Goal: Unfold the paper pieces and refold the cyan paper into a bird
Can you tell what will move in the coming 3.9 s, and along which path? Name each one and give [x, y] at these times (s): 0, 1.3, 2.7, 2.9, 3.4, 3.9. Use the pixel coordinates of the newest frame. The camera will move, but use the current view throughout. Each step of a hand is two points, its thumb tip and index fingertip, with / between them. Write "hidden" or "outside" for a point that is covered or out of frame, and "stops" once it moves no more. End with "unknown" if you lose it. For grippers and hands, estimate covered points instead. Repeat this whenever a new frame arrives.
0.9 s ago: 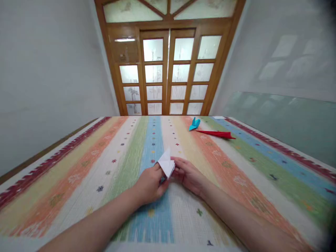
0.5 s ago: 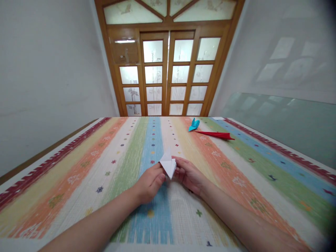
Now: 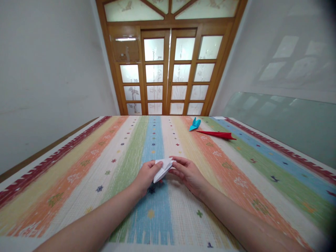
left hand: [164, 161]/[165, 169] [163, 162]/[162, 166] [161, 160]/[158, 167] [163, 162]/[161, 168] [163, 162]/[164, 166] [164, 163]/[165, 165]
right hand: [173, 162]/[170, 159] [174, 160]/[173, 160] [168, 165]/[167, 169] [168, 166]/[168, 171] [170, 162]/[168, 168] [171, 160]/[168, 165]

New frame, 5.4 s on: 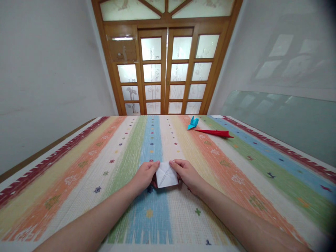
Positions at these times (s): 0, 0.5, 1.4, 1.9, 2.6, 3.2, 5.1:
white folded paper: [166, 174] [167, 174] [164, 168] [163, 172] [164, 173] stops
left hand: [162, 161]/[161, 174] [161, 161]/[161, 171] [157, 162]/[157, 162] [157, 170]/[161, 165] [159, 176]/[165, 170] [161, 175]/[163, 175] [161, 171]/[165, 170]
right hand: [169, 162]/[171, 171] [169, 161]/[171, 171] [171, 166]/[171, 163] [171, 171]/[167, 168] [173, 176]/[165, 174] [169, 172]/[166, 175] [174, 168]/[167, 169]

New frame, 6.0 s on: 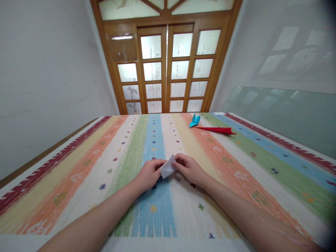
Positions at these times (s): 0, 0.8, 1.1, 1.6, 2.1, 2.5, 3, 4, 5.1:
left hand: [167, 168]/[174, 167] [168, 166]/[167, 162] [168, 162]/[166, 161] [166, 159]/[167, 157] [165, 160]/[167, 161] [164, 158]/[166, 167] [168, 165]/[166, 174] [165, 164]/[169, 161] [170, 171]/[171, 157]
right hand: [172, 163]/[172, 165] [170, 161]/[167, 158] [170, 160]/[171, 164] [170, 158]/[172, 165] [169, 160]/[166, 170] [168, 160]/[170, 170] [171, 158]/[170, 163] [172, 157]/[168, 157] [171, 168]/[167, 154]

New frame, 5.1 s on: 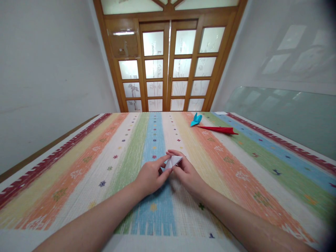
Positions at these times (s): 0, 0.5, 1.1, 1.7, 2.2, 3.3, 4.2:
left hand: [170, 170]/[172, 156] [170, 172]/[173, 158] [167, 169]/[172, 158] [162, 161]/[169, 157] [165, 161]/[165, 161] [167, 164]/[168, 161] [165, 159]/[163, 165]
right hand: [172, 167]/[169, 153] [172, 169]/[169, 151] [171, 168]/[168, 151] [173, 169]/[168, 159] [175, 165]/[170, 162] [167, 169]/[169, 165] [169, 164]/[167, 167]

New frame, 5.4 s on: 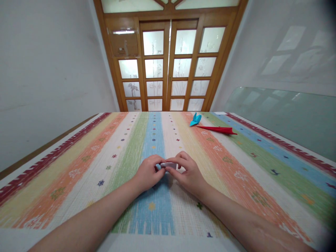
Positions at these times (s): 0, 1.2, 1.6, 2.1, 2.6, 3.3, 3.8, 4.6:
white folded paper: [167, 165] [168, 172] [167, 167] [168, 164] [169, 163] [168, 162] [169, 162] [171, 164]
left hand: [165, 168]/[169, 167] [166, 166]/[168, 166] [161, 160]/[163, 161] [157, 159]/[163, 161] [164, 172]/[162, 164] [164, 166]/[158, 165] [162, 165]/[165, 156] [163, 169]/[171, 162]
right hand: [168, 167]/[165, 162] [171, 165]/[169, 166] [174, 160]/[174, 161] [176, 160]/[172, 153] [179, 159]/[178, 163] [176, 161]/[177, 155] [175, 159]/[175, 153] [175, 156]/[172, 156]

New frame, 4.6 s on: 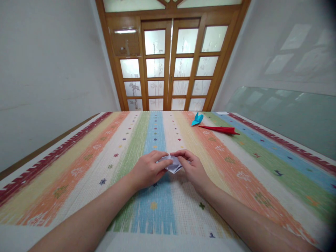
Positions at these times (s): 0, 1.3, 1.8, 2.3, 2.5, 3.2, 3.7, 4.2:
white folded paper: [173, 164] [170, 162] [170, 166] [171, 164] [166, 162] [165, 156] [166, 156] [164, 163]
left hand: [164, 168]/[173, 162] [165, 166]/[167, 163] [167, 172]/[171, 168] [167, 166]/[166, 167] [163, 161]/[163, 156] [163, 157]/[160, 157] [163, 159]/[162, 154] [161, 156]/[161, 153]
right hand: [177, 156]/[173, 155] [169, 165]/[172, 158] [169, 165]/[174, 163] [171, 162]/[172, 160] [175, 158]/[175, 158] [180, 151]/[178, 151] [175, 157]/[175, 157] [174, 165]/[171, 164]

